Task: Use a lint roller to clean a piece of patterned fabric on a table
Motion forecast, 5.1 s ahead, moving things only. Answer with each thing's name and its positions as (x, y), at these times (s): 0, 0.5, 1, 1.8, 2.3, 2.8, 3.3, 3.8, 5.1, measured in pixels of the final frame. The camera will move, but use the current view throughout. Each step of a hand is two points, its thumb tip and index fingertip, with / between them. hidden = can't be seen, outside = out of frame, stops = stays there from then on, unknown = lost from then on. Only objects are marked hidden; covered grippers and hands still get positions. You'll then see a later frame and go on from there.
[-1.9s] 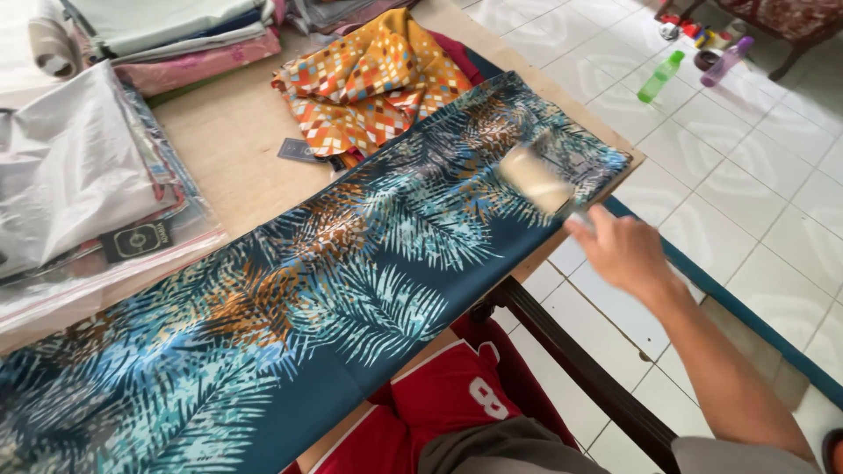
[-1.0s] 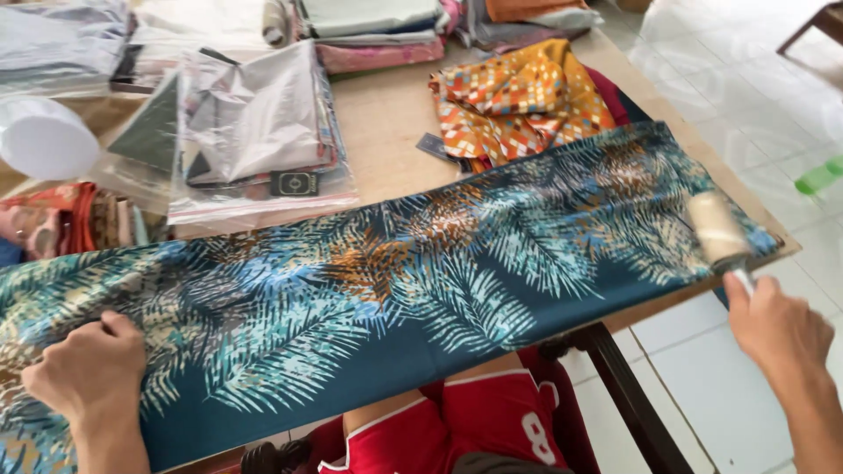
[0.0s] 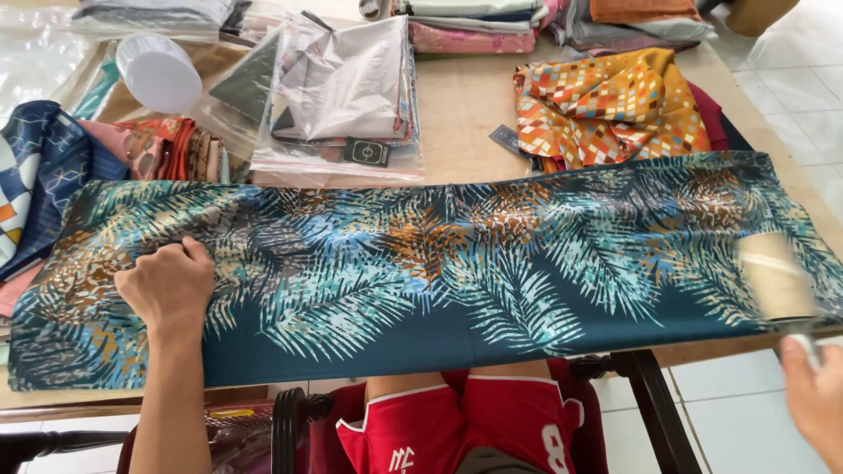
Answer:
lint roller: (777, 280) (772, 282) (767, 284) (765, 302) outside (764, 314) (713, 330) (618, 371) (494, 379)
right hand: (793, 341)/(801, 369) (778, 328)/(790, 350) (794, 347)/(816, 363) (799, 366)/(821, 381) outside (803, 350)/(819, 333) (764, 349)/(765, 326) (672, 353)/(658, 337) (546, 352)/(537, 335)

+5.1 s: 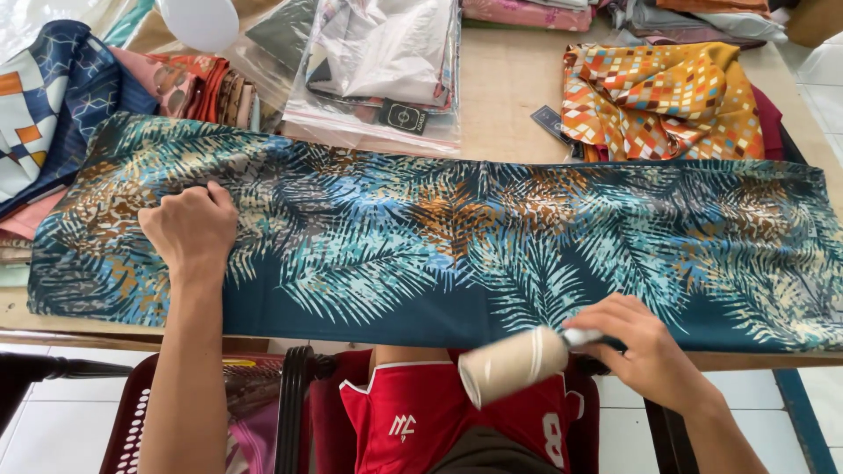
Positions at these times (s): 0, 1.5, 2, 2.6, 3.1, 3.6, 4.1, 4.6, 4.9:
lint roller: (519, 365) (466, 331) (449, 331) (203, 297) (44, 284) (60, 193) (102, 158) (245, 181) (345, 202)
left hand: (212, 181)/(204, 213) (296, 211)/(289, 250) (504, 408)/(502, 408) (214, 353)/(202, 372) (75, 331)/(54, 362) (88, 233)/(36, 238) (123, 190)/(87, 204) (257, 222)/(233, 234) (341, 245)/(319, 248)
right hand: (577, 345)/(569, 327) (537, 393)/(512, 360) (489, 424)/(475, 373) (576, 318)/(580, 291) (562, 324)/(567, 275) stops

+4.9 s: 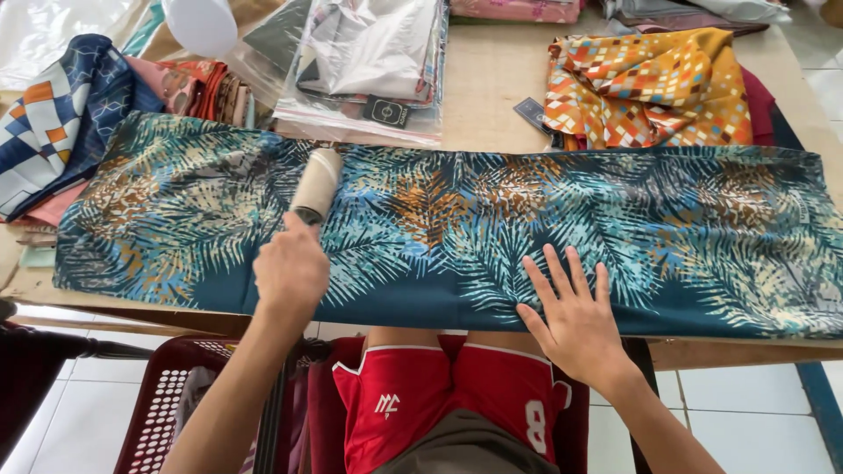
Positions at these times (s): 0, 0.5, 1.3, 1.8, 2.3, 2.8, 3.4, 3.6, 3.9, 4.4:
lint roller: (317, 188) (415, 189) (612, 221) (564, 170) (521, 145) (555, 177) (594, 182) (622, 159) (652, 157) (696, 155)
left hand: (313, 227)/(295, 231) (415, 233)/(398, 232) (586, 278)/(571, 272) (466, 198)/(434, 197) (458, 200)/(418, 198) (456, 200)/(416, 197) (454, 196)/(414, 198) (454, 195)/(415, 198) (451, 188)/(413, 197) (443, 180)/(412, 194)
right hand: (521, 306)/(525, 260) (521, 304)/(524, 258) (572, 310)/(553, 281) (584, 229)/(584, 220) (559, 167)/(571, 160) (597, 178)/(606, 164) (642, 189)/(644, 167) (669, 174)/(679, 154) (699, 168)/(704, 161) (759, 158)/(764, 161)

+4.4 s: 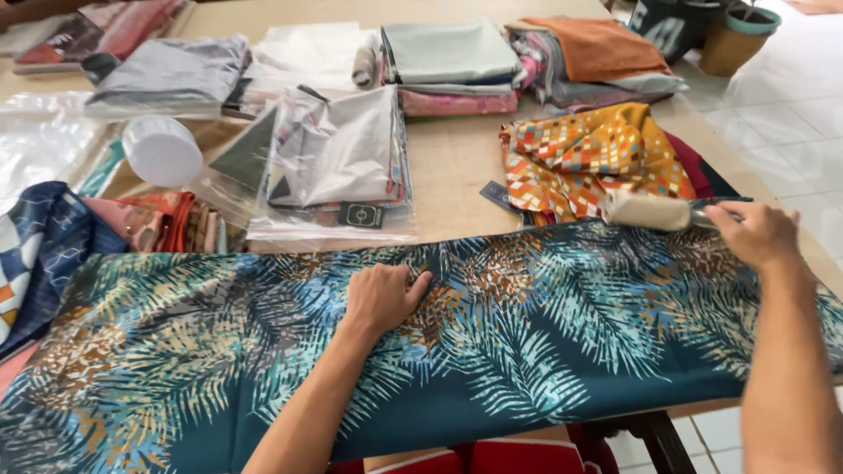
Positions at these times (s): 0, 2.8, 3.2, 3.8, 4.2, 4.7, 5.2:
lint roller: (652, 212) (716, 221) (739, 195) (510, 227) (476, 239) (580, 121) (601, 125)
left hand: (428, 276)/(399, 293) (430, 261)/(401, 282) (426, 261)/(399, 280) (398, 253)/(385, 271) stops
right hand: (707, 210)/(711, 210) (793, 198)/(775, 225) (818, 202)/(808, 219) (545, 269)/(560, 276) (521, 265)/(536, 252) (618, 187)/(624, 165) (607, 196)/(617, 175)

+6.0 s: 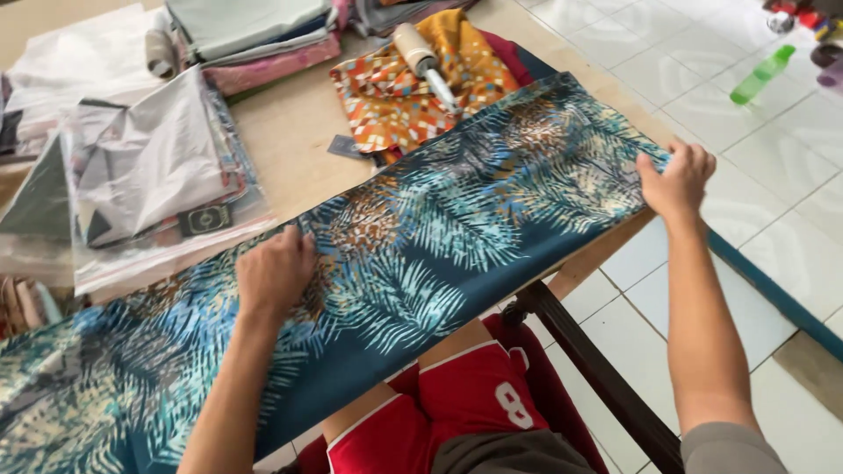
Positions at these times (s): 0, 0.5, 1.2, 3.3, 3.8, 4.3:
teal palm-leaf patterned fabric: (323, 300) (323, 300) (377, 273) hidden (311, 279) (290, 318)
left hand: (311, 237)/(295, 250) (543, 143)/(542, 117) (582, 109)/(581, 98) unknown

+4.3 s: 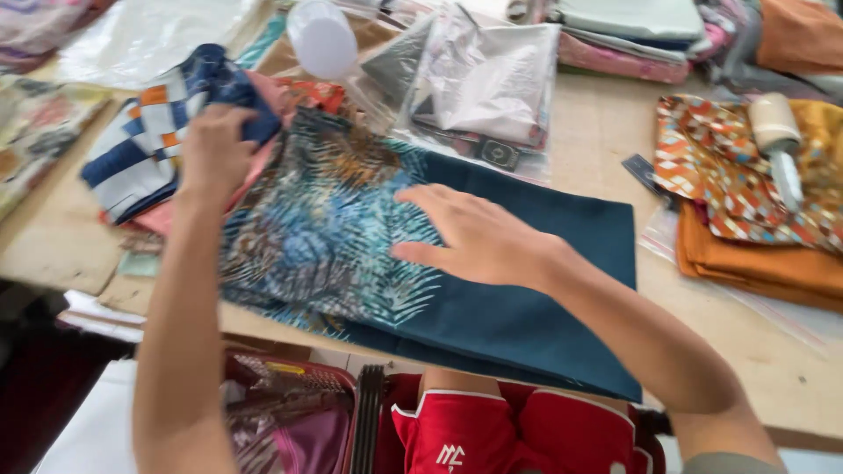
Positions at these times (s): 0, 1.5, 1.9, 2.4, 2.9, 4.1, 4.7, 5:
lint roller: (774, 128) (774, 128) (774, 128) (774, 128) (774, 128) (779, 144) (761, 144) (700, 236)
teal palm-leaf patterned fabric: (428, 263) (627, 320) (631, 311) (630, 310) (632, 290) (620, 311) stops
left hand: (260, 143)/(258, 117) (478, 230)/(425, 235) (480, 205)/(447, 194) (493, 206)/(470, 199) (489, 196)/(473, 193) (489, 190)/(473, 185) (482, 195)/(467, 186) (479, 199)/(466, 188)
right hand: (398, 249)/(402, 201) (828, 311)/(830, 335) (839, 326)/outside (791, 220)/(809, 235) (820, 209)/(835, 221) (791, 211)/(820, 199) (736, 224)/(762, 231) (703, 292)/(733, 298)

